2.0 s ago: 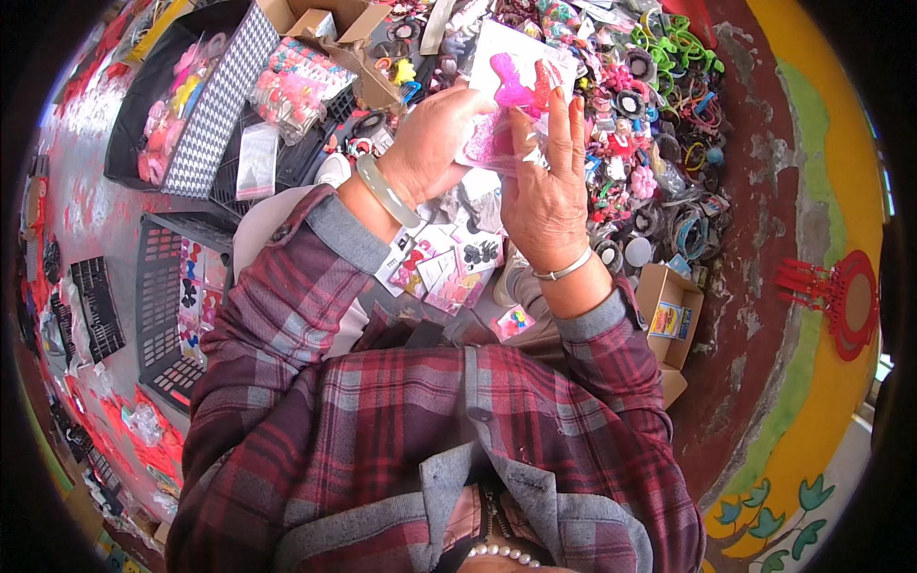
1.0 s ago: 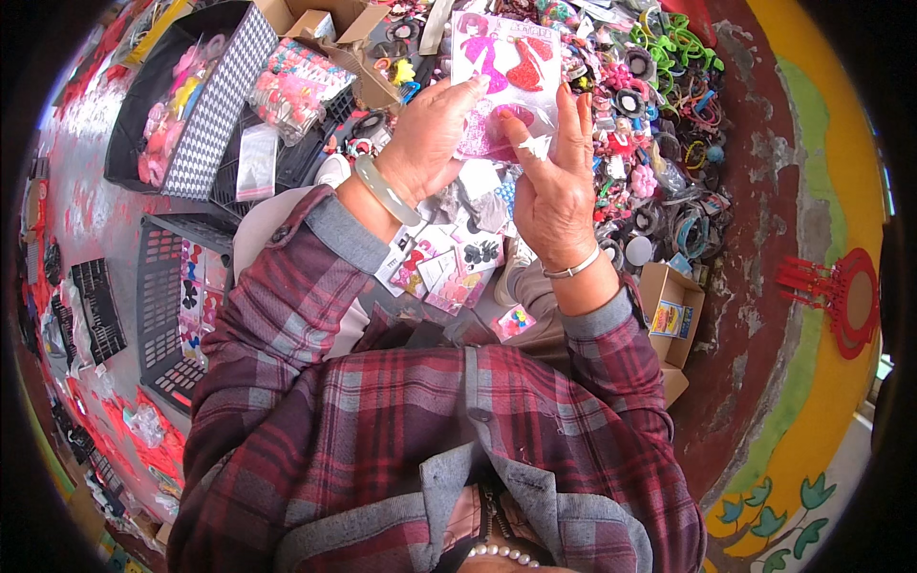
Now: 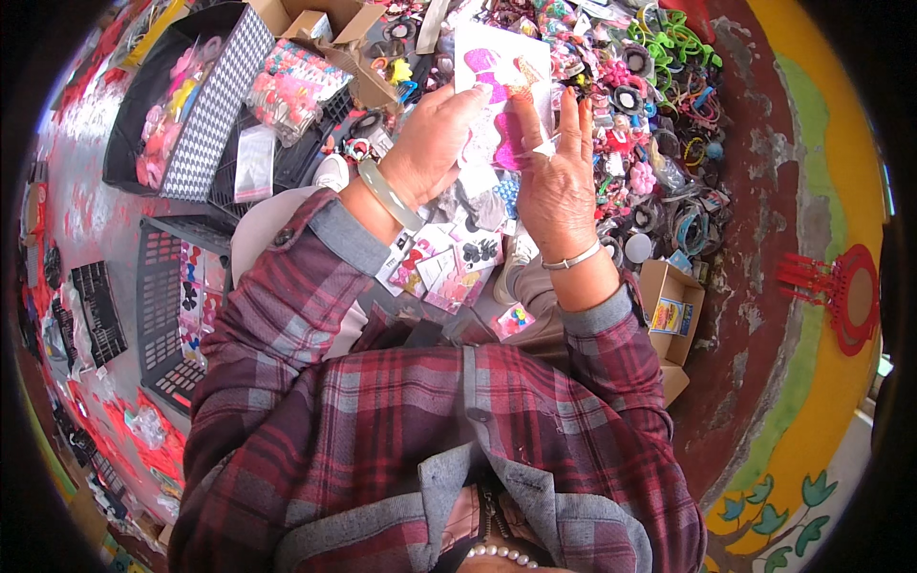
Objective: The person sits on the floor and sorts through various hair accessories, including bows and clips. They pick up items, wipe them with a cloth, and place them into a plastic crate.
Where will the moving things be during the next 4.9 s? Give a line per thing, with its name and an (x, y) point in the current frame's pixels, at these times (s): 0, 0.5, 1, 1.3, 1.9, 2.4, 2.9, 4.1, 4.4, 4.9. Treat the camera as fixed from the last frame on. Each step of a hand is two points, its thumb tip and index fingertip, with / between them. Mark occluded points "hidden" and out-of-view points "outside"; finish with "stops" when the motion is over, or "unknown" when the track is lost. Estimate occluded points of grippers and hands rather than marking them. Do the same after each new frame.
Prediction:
packet of pink and red glitter bows: (502, 97) (507, 94) (500, 97) (488, 91) (482, 78) (489, 80) (493, 83) (513, 143) stops
left hand: (481, 87)/(502, 87) (491, 92)/(511, 93) (485, 90)/(506, 92) (468, 84)/(488, 84) (460, 66)/(481, 62) (456, 69)/(484, 64) (466, 71)/(488, 72) (506, 120)/(521, 118) (518, 129)/(530, 119) (513, 138)/(527, 121)
right hand: (544, 157)/(515, 99) (531, 156)/(503, 106) (544, 156)/(522, 97) (540, 156)/(515, 102) (533, 159)/(505, 120) (535, 159)/(498, 117) (597, 129)/(601, 108) (574, 121)/(563, 124) (571, 126)/(565, 129) (568, 127)/(564, 134)

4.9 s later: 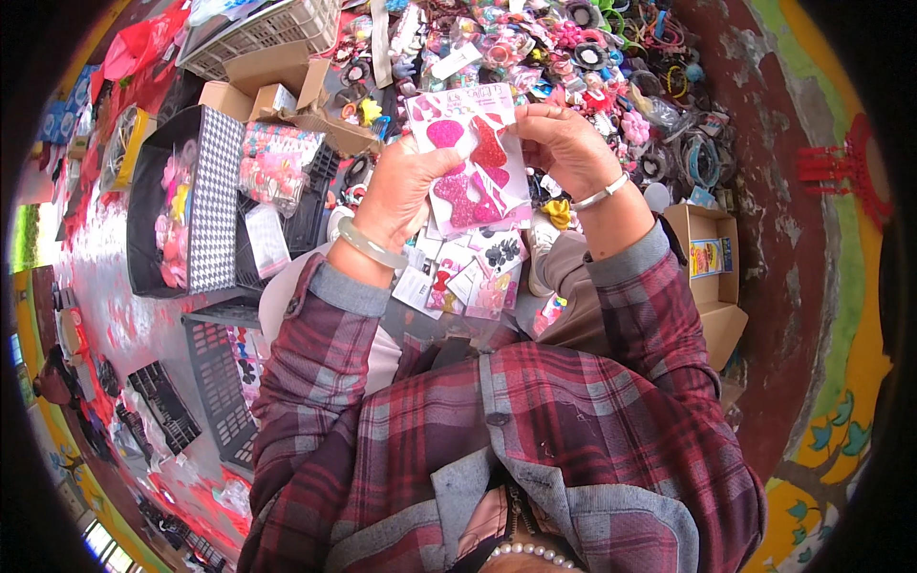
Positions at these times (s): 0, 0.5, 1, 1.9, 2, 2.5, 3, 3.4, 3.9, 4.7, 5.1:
packet of pink and red glitter bows: (468, 159) (470, 161) (456, 144) (416, 101) (430, 95) (481, 181) (480, 176) (474, 177) (474, 175) (465, 164) (465, 158)
left hand: (463, 148)/(473, 126) (468, 147)/(476, 131) (444, 133)/(451, 115) (391, 103)/(412, 91) (405, 104)/(433, 105) (480, 172)/(471, 144) (475, 156)/(479, 154) (468, 146)/(473, 146) (470, 143)/(477, 138) stops
right hand: (513, 115)/(513, 123) (508, 123)/(503, 127) (490, 131)/(483, 133) (455, 135)/(452, 134) (474, 122)/(469, 116) (532, 169)/(519, 165) (511, 151)/(514, 146) (496, 153)/(496, 146) (490, 148)/(491, 144) (503, 145)/(504, 138) (499, 141)/(497, 133)

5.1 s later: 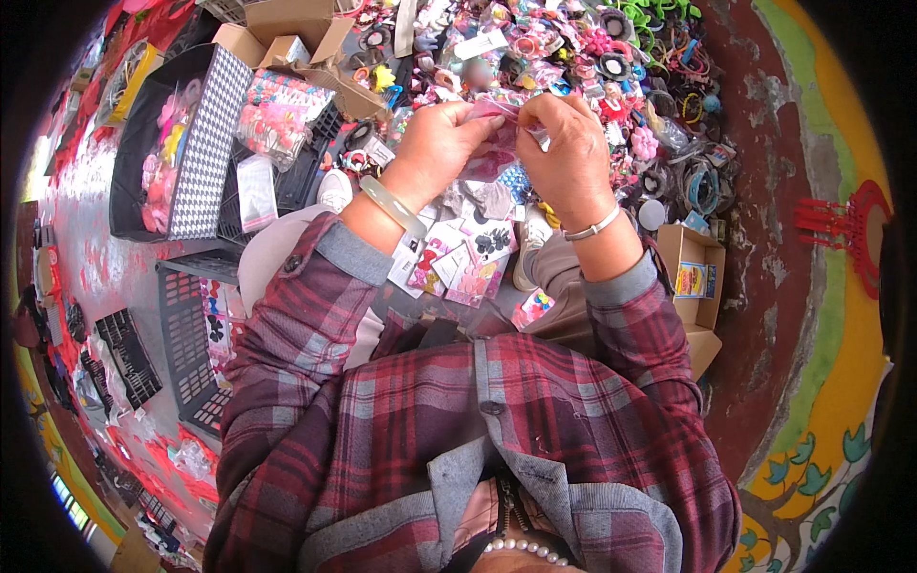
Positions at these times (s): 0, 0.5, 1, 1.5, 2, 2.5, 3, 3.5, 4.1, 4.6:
packet of pink and red glitter bows: (490, 138) (498, 129) (495, 120) (488, 125) (482, 123) (491, 124) (493, 136) (501, 142) (512, 161) (501, 140)
left hand: (498, 117)/(509, 120) (500, 122)/(506, 116) (497, 113)/(499, 110) (477, 111)/(493, 102) (482, 114)/(493, 98) (492, 122)/(499, 109) (499, 121)/(510, 119) (494, 127)/(503, 126) (499, 125)/(515, 134) (488, 104)/(509, 118)
right hand: (528, 128)/(529, 119) (524, 123)/(527, 113) (513, 123)/(517, 113) (500, 124)/(495, 114) (499, 122)/(489, 106) (512, 121)/(512, 118) (516, 114)/(523, 93) (538, 128)/(535, 115) (544, 112)/(541, 103) (543, 107)/(546, 91)

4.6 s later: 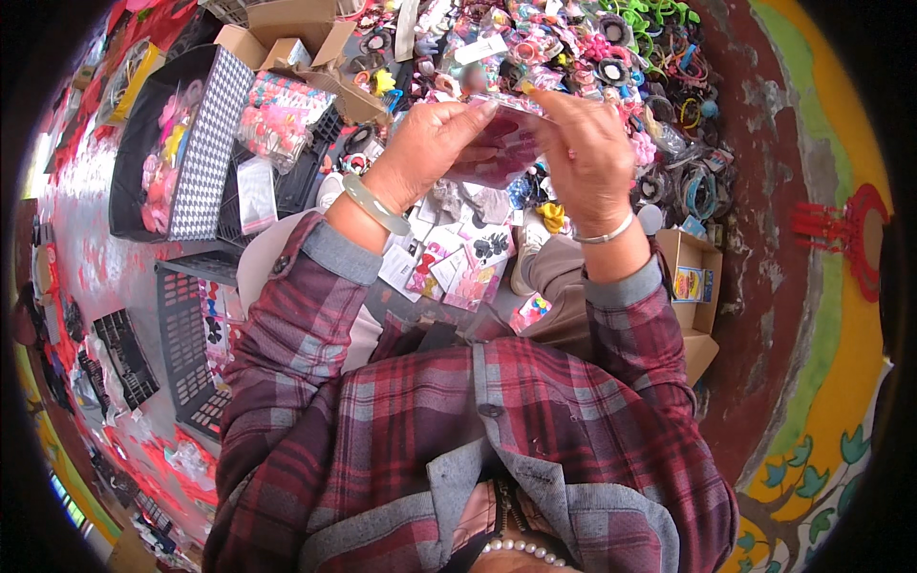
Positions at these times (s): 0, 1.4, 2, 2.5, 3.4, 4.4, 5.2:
packet of pink and red glitter bows: (500, 145) (504, 145) (508, 152) (420, 87) (364, 75) (446, 32) (466, 69)
gray wiping cloth: (461, 201) (461, 201) (461, 201) (461, 201) (469, 152) (440, 72) (493, 43)
left hand: (487, 109)/(508, 123) (476, 99)/(491, 101) (479, 83)/(500, 90) (392, 41)/(409, 27) (353, 70)/(367, 58) (385, 30)/(442, 16) (460, 71)/(504, 50)
right hand: (541, 112)/(545, 96) (541, 100)/(532, 100) (557, 85)/(547, 108) (577, 80)/(564, 81) (510, 125)/(492, 127) (443, 135)/(433, 101) (496, 69)/(506, 44)

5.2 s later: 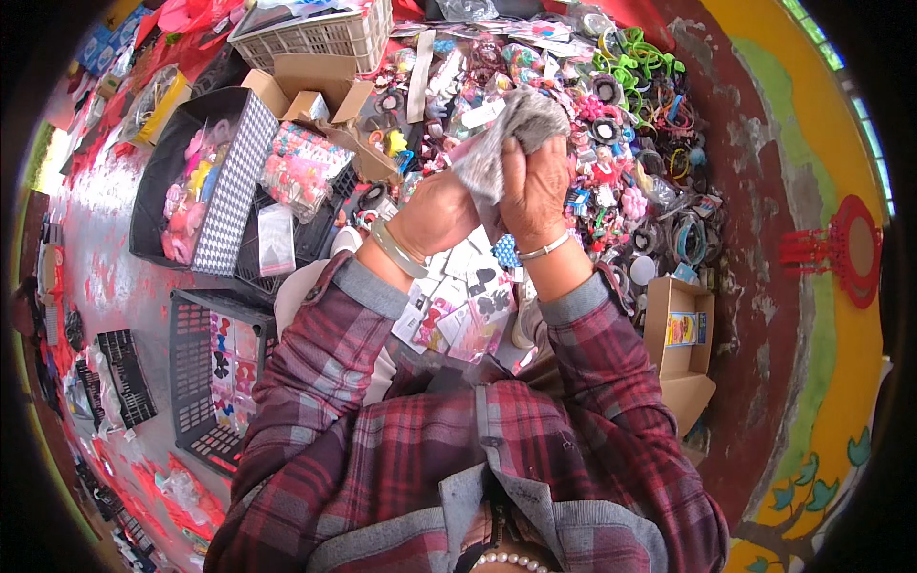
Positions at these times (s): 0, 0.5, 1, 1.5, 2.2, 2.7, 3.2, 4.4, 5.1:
packet of pink and red glitter bows: (480, 143) (484, 152) (450, 126) (425, 117) (451, 130) (464, 137) (451, 123) (488, 178) (452, 118)
gray wiping cloth: (509, 143) (592, 134) (467, 152) (460, 159) (513, 174) (531, 184) (479, 162) (527, 131) (469, 158)
left hand: (475, 145)/(510, 126) (444, 113)/(478, 105) (386, 102)/(451, 94) (360, 94)/(415, 78) (434, 118)/(460, 109) (450, 124)/(473, 123) (430, 116)/(467, 112) (487, 167)/(499, 140) (427, 135)/(456, 123)
right hand: (503, 143)/(512, 120) (597, 126)/(595, 105) (451, 195)/(437, 173) (462, 204)/(438, 173) (526, 126)/(510, 120) (531, 146)/(515, 129) (466, 198)/(466, 190) (518, 122)/(521, 124) (447, 180)/(454, 142)

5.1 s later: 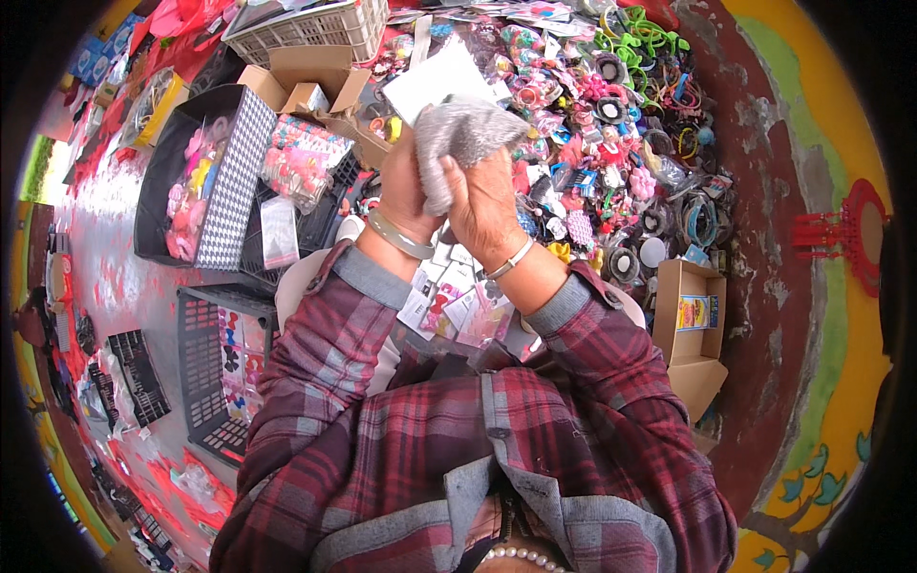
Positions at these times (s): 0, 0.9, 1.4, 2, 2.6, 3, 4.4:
packet of pink and red glitter bows: (443, 100) (480, 134) (446, 105) (473, 142) (500, 168) (483, 157) (476, 139)
gray wiping cloth: (461, 140) (527, 104) (461, 141) (587, 114) (542, 125) (600, 117) (550, 153)
left hand: (417, 119)/(447, 106) (476, 142)/(489, 117) (418, 110)/(459, 102) (446, 122)/(479, 107) (480, 161)/(505, 139) (463, 148)/(489, 129) (464, 147)/(480, 120)
right hand: (440, 164)/(447, 125) (545, 109)/(556, 78) (442, 167)/(438, 131) (615, 95)/(606, 76) (556, 96)/(547, 91) (662, 95)/(621, 74) (589, 115)/(557, 101)

